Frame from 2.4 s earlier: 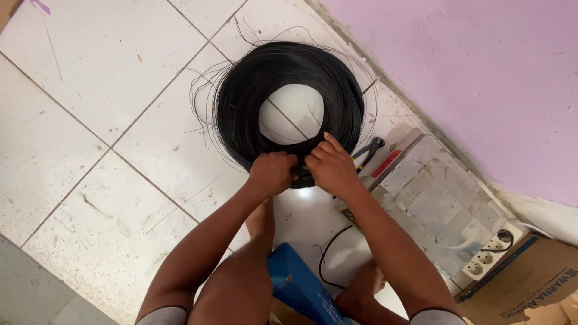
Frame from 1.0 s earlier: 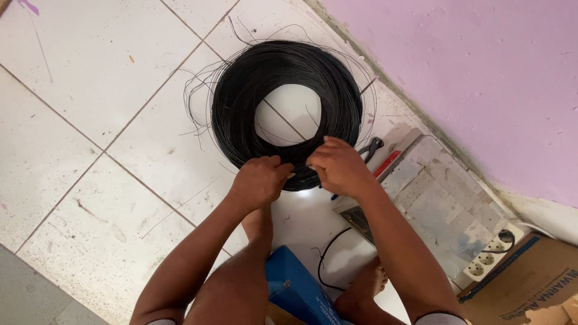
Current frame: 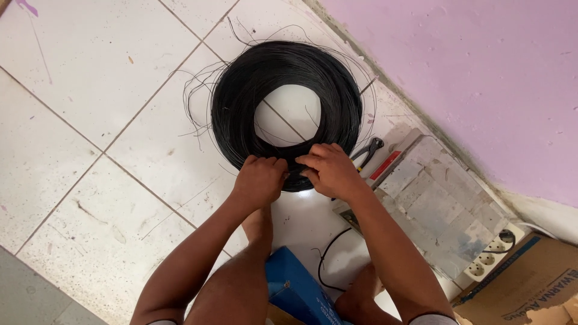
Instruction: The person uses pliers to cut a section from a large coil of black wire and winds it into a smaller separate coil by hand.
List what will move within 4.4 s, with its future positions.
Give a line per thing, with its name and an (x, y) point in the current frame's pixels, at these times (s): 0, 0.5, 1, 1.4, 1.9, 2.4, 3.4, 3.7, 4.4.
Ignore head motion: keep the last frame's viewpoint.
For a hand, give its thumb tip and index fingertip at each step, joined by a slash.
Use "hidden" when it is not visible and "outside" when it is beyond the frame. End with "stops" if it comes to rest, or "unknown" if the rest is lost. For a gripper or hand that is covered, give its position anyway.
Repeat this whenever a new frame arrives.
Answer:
left hand: (284, 172)/(281, 172) (285, 178)/(284, 172) (282, 174)/(283, 164) (284, 173)/(282, 172) (289, 178)/(290, 171) (291, 173)/(288, 173) (287, 186)/(284, 168) (284, 175)/(282, 173) (287, 177)/(287, 171)
right hand: (300, 171)/(299, 163) (297, 169)/(306, 167) (302, 169)/(308, 171) (303, 169)/(303, 163) (302, 170)/(304, 169) (303, 166)/(309, 170) (304, 166)/(308, 167) (301, 168)/(304, 167) (299, 173)/(307, 170)

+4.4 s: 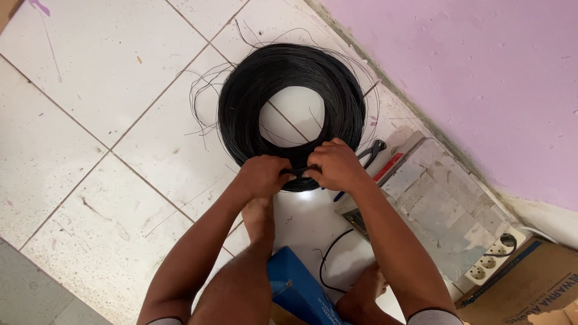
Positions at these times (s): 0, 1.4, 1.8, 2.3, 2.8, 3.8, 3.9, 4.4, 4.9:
left hand: (291, 175)/(291, 170) (283, 179)/(280, 180) (289, 179)/(284, 179) (292, 176)/(290, 168) (292, 181)/(297, 169) (289, 186)/(286, 178) (290, 185)/(288, 178) (293, 182)/(291, 173) (296, 179)/(295, 173)

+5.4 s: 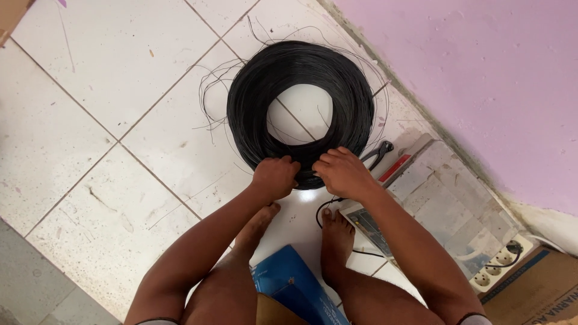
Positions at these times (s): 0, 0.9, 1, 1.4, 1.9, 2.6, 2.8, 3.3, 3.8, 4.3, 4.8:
left hand: (294, 185)/(293, 172) (293, 177)/(292, 171) (294, 178)/(292, 171) (297, 179)/(294, 169) (300, 178)/(295, 175) (296, 182)/(296, 169) (294, 183)/(294, 169) (296, 179)/(297, 170) (301, 177)/(304, 169) (298, 183)/(300, 160) (295, 183)/(290, 171)

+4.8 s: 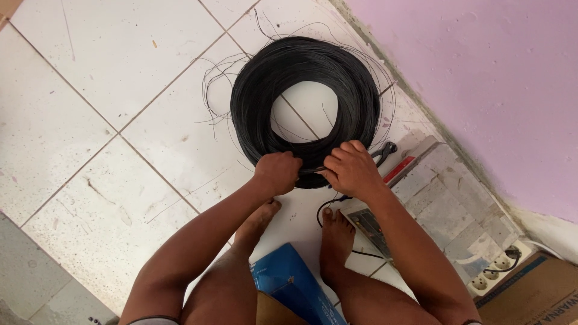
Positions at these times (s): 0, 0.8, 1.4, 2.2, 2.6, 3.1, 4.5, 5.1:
left hand: (297, 182)/(293, 169) (314, 176)/(307, 173) (300, 183)/(298, 173) (299, 177)/(302, 172) (299, 177)/(301, 172) (303, 178)/(304, 170) (309, 182)/(305, 173) (301, 181)/(302, 172)

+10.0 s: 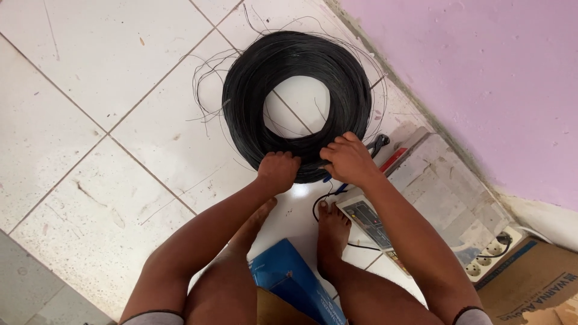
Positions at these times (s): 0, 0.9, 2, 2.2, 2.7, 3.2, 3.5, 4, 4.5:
left hand: (293, 175)/(294, 163) (304, 170)/(300, 163) (295, 181)/(295, 167) (289, 179)/(289, 168) (289, 177)/(288, 172) (294, 176)/(292, 168) (299, 175)/(292, 166) (300, 178)/(295, 168) (291, 172)/(292, 166)
right hand: (323, 165)/(323, 158) (321, 161)/(334, 158) (328, 152)/(336, 153) (331, 154)/(338, 160) (326, 162)/(331, 158) (332, 157)/(332, 156) (336, 154)/(334, 152) (331, 161)/(333, 156) (331, 163)/(328, 149)

